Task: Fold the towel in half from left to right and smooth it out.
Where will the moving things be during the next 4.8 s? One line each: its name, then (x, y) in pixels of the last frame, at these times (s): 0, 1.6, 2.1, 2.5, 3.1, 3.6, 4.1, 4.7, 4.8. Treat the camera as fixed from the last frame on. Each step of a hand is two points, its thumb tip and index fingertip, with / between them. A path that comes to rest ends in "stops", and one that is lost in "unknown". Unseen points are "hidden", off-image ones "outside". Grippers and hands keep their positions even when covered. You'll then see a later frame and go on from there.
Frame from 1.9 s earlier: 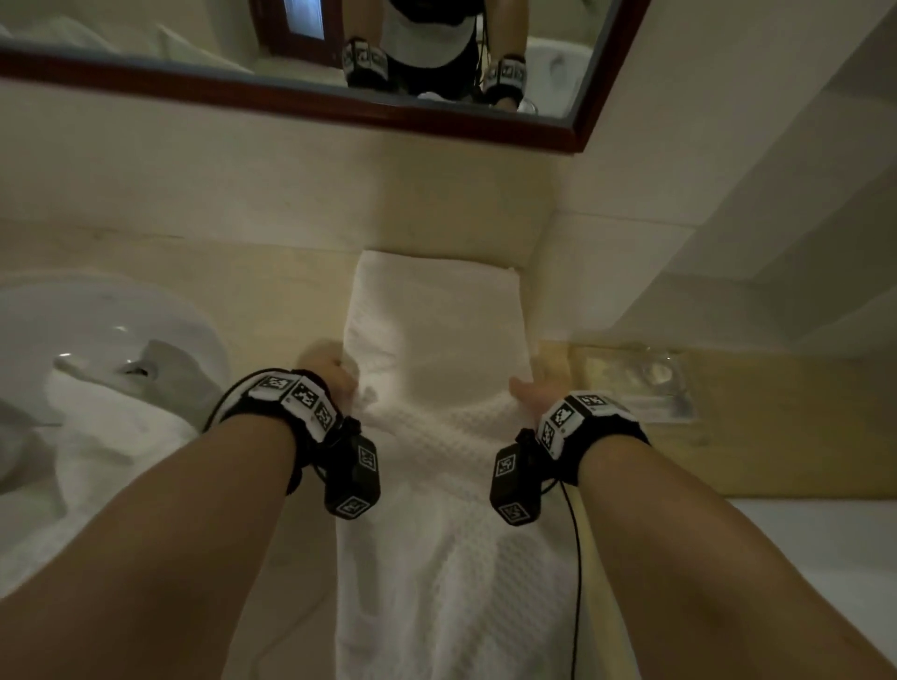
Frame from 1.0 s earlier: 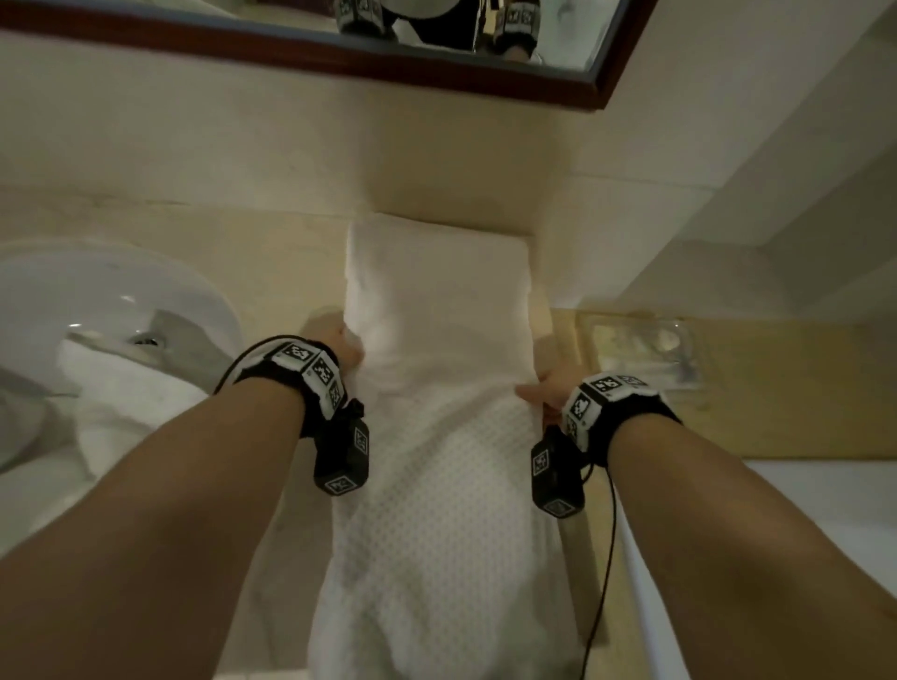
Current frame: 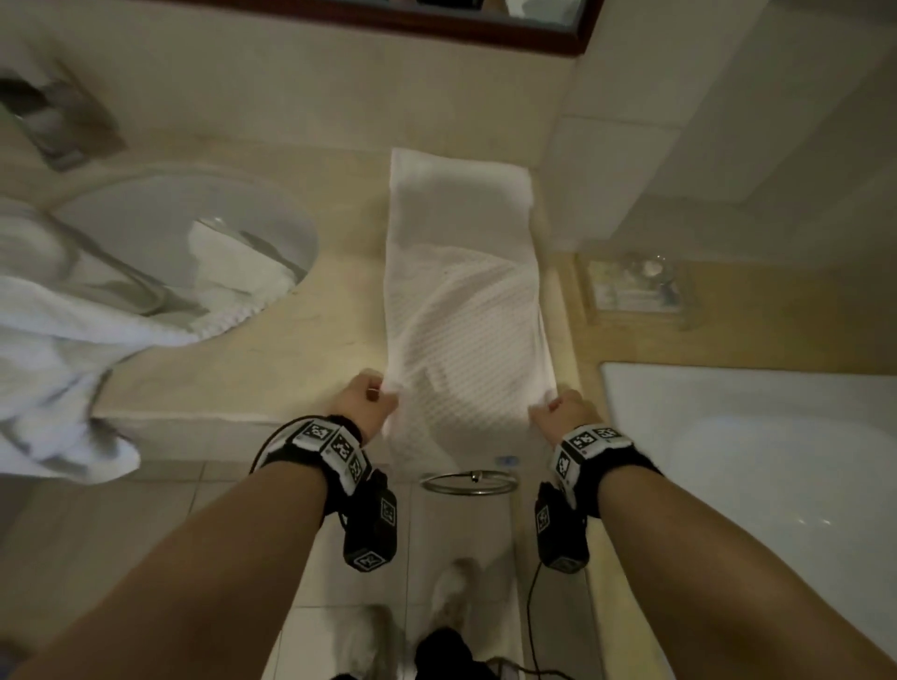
white textured towel: (462, 308) (463, 319) (459, 323) (462, 323) (462, 323) (458, 324) (456, 328) stops
left hand: (395, 394)/(386, 387) (367, 424)/(354, 422) (382, 414)/(353, 392) (355, 412)/(361, 408) (368, 417)/(374, 408) (378, 451)/(351, 411) (366, 447)/(352, 444) (350, 430)/(347, 438) (349, 418)/(336, 413)
right hand: (535, 409)/(551, 403) (523, 430)/(534, 441) (506, 445)/(510, 456) (507, 449)/(514, 446) (529, 411)/(527, 444) (515, 445)/(513, 453) (531, 472)/(535, 466) (534, 425)/(535, 448) (538, 426)/(542, 431)

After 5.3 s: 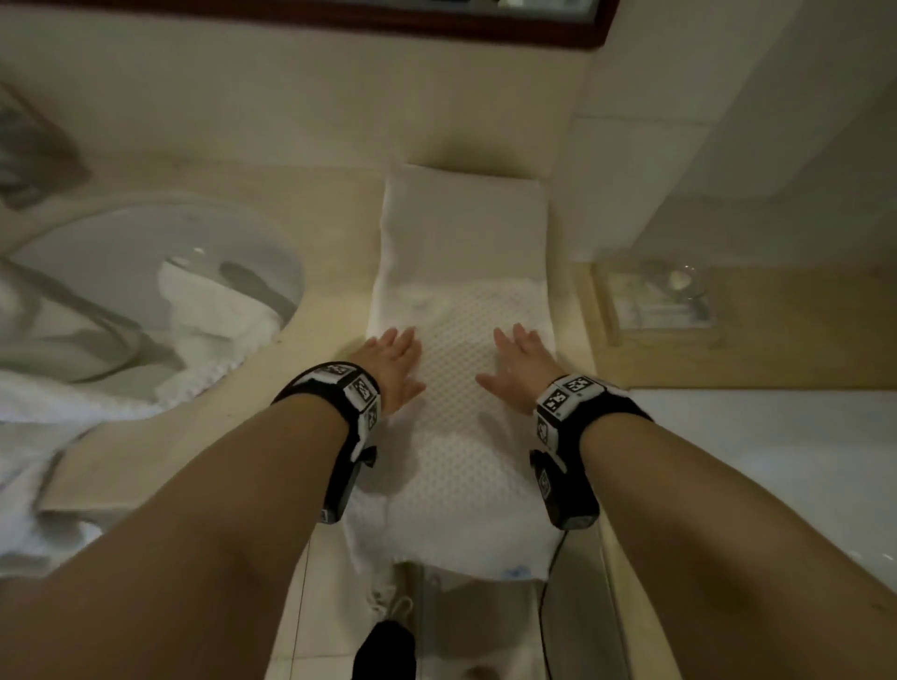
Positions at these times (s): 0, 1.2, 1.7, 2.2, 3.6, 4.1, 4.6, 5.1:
white textured towel: (457, 372) (463, 309) (453, 303) (452, 308) (450, 301) (452, 311) (449, 304) (448, 295)
left hand: (421, 381)/(414, 336) (412, 214)/(406, 185) (383, 179)/(373, 159) (414, 254)/(408, 219) (450, 393)/(433, 341) (389, 496)/(416, 418) (374, 459)/(401, 407) (362, 422)/(370, 398)
right hand: (476, 375)/(498, 327) (487, 246)/(503, 248) (508, 199)/(524, 193) (483, 272)/(485, 231) (476, 439)/(481, 383) (501, 513)/(501, 420) (498, 500)/(488, 422) (532, 424)/(525, 408)

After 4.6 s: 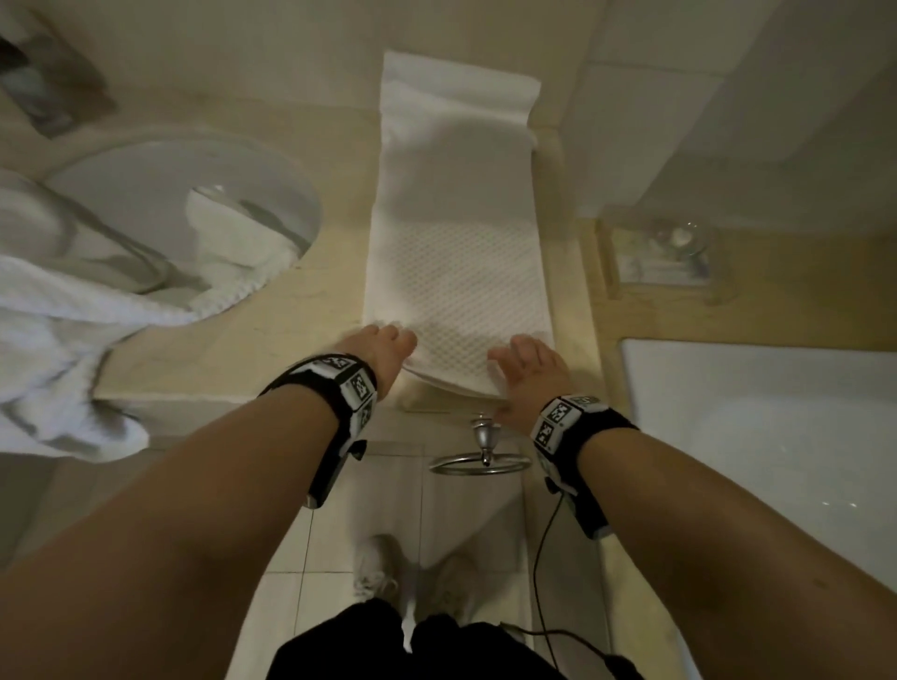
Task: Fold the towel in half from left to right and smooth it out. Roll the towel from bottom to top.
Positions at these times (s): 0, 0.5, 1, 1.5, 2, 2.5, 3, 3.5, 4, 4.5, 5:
white textured towel: (457, 236) (456, 227) (453, 228) (449, 219) (457, 210) (455, 205) (451, 203) (448, 196) (449, 189) (448, 184) (449, 170)
left hand: (384, 373)/(409, 331) (375, 339)/(381, 321) (401, 345)/(396, 338) (433, 347)/(428, 323) (410, 314)/(406, 305) (414, 327)/(428, 292) (424, 300)/(424, 291) (420, 310)/(433, 281) (426, 283)/(428, 266) (431, 266)/(432, 239) (414, 261)/(435, 215)
right hand: (494, 415)/(488, 348) (528, 349)/(522, 338) (496, 345)/(494, 337) (488, 329)/(493, 320) (485, 349)/(473, 321) (504, 315)/(483, 304) (483, 313)/(482, 302) (482, 288)/(469, 269) (484, 273)/(470, 265) (481, 262)/(469, 245) (478, 238)/(476, 227)

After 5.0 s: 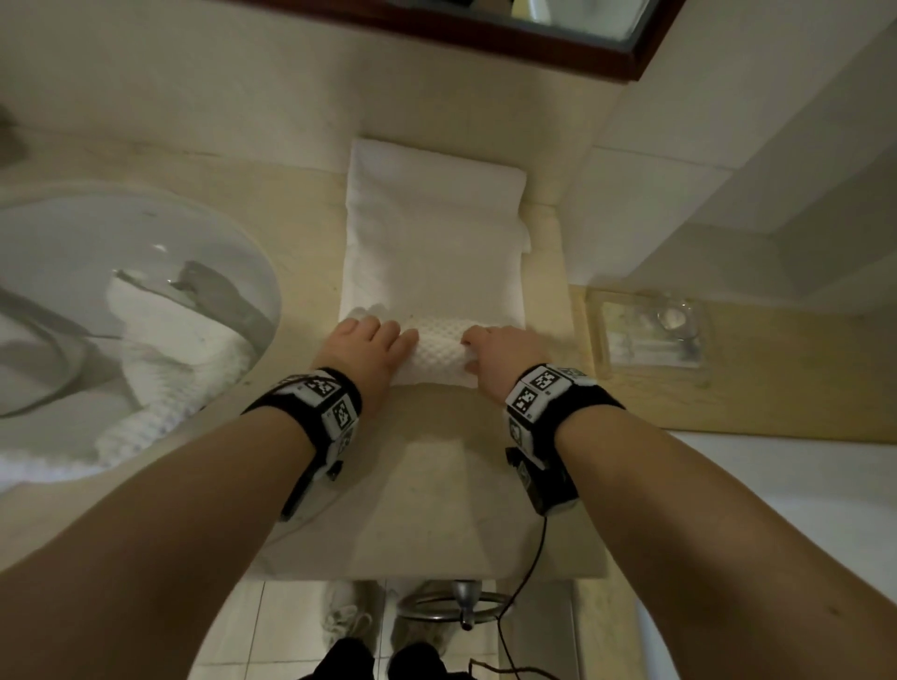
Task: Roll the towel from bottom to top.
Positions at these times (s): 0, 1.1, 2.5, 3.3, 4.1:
white textured towel: (436, 273) (436, 305) (424, 305) (429, 323) (424, 333)
left hand: (390, 379)/(418, 322) (394, 396)/(406, 347) (401, 372)/(410, 318) (405, 374)/(411, 322) (394, 365)/(402, 324)
right hand: (468, 356)/(465, 337) (455, 397)/(449, 365) (456, 363)/(439, 331) (463, 379)/(443, 322) (463, 389)/(452, 343)

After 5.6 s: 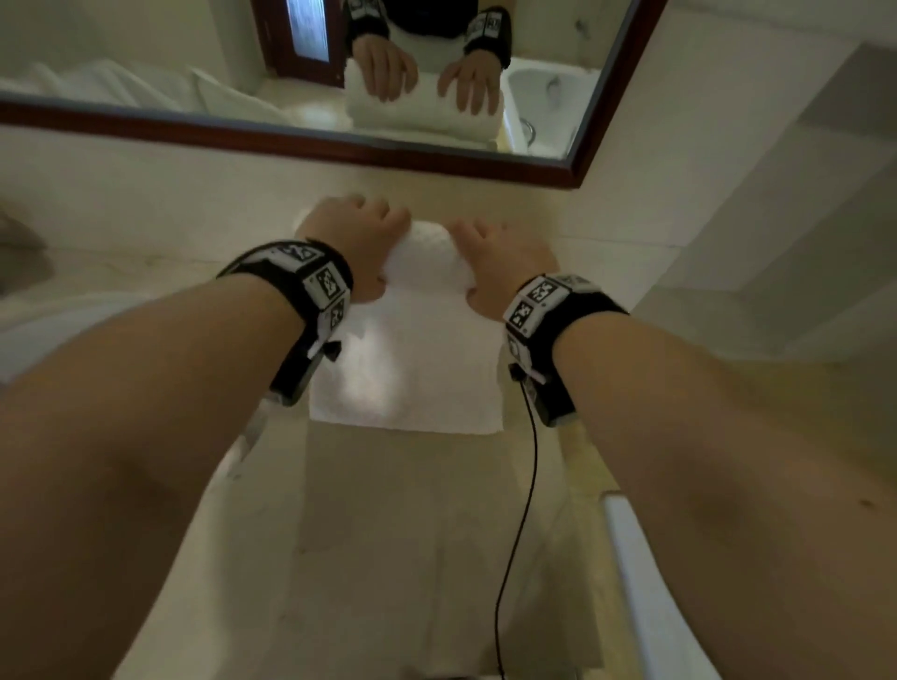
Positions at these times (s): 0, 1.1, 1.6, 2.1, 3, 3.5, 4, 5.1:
white textured towel: (413, 315) (399, 446) (392, 458) (413, 330) (402, 431) (400, 502) (404, 510) (391, 457)
left hand: (383, 280)/(396, 225) (388, 534)/(386, 470) (342, 495)/(362, 415) (369, 292)/(378, 223) (371, 514)/(381, 447) (344, 615)/(374, 521) (360, 614)/(372, 517) (364, 519)/(365, 459)
right hand: (471, 282)/(452, 224) (460, 525)/(434, 464) (449, 495)/(431, 411) (461, 307)/(453, 248) (459, 502)/(440, 442) (450, 621)/(437, 542) (457, 614)/(434, 550) (418, 515)/(400, 466)

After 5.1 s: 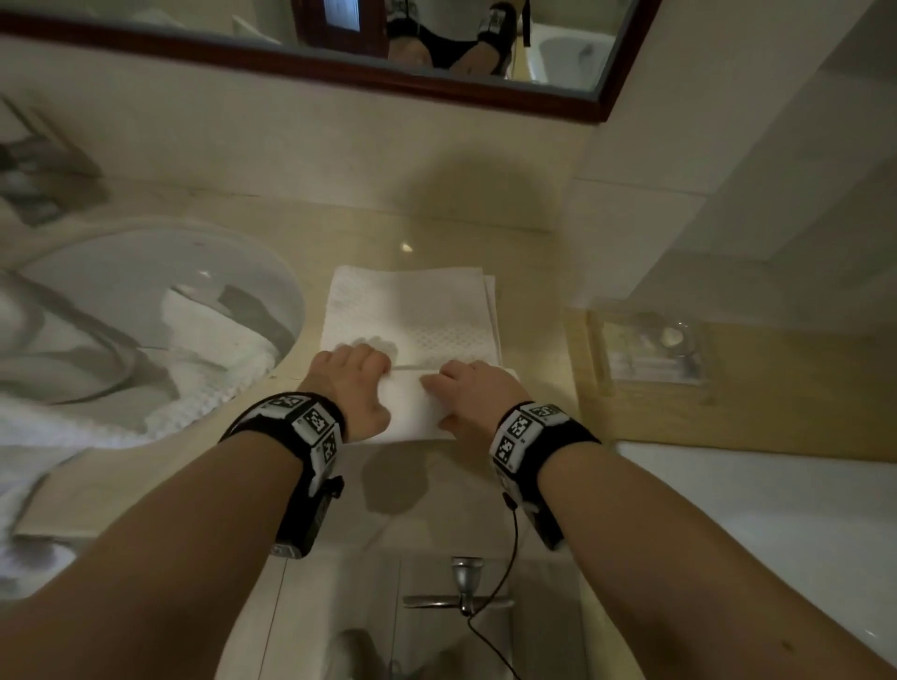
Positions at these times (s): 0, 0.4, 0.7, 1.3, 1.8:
white textured towel: (413, 362) (414, 345) (409, 330) (401, 298) (403, 277)
left hand: (388, 409)/(390, 365) (395, 407)/(401, 333) (380, 372)/(386, 328) (397, 333)/(414, 275) (387, 285)/(381, 256)
right hand: (436, 414)/(422, 373) (437, 372)/(420, 347) (431, 382)/(420, 325) (410, 289)/(418, 271) (421, 298)/(428, 276)

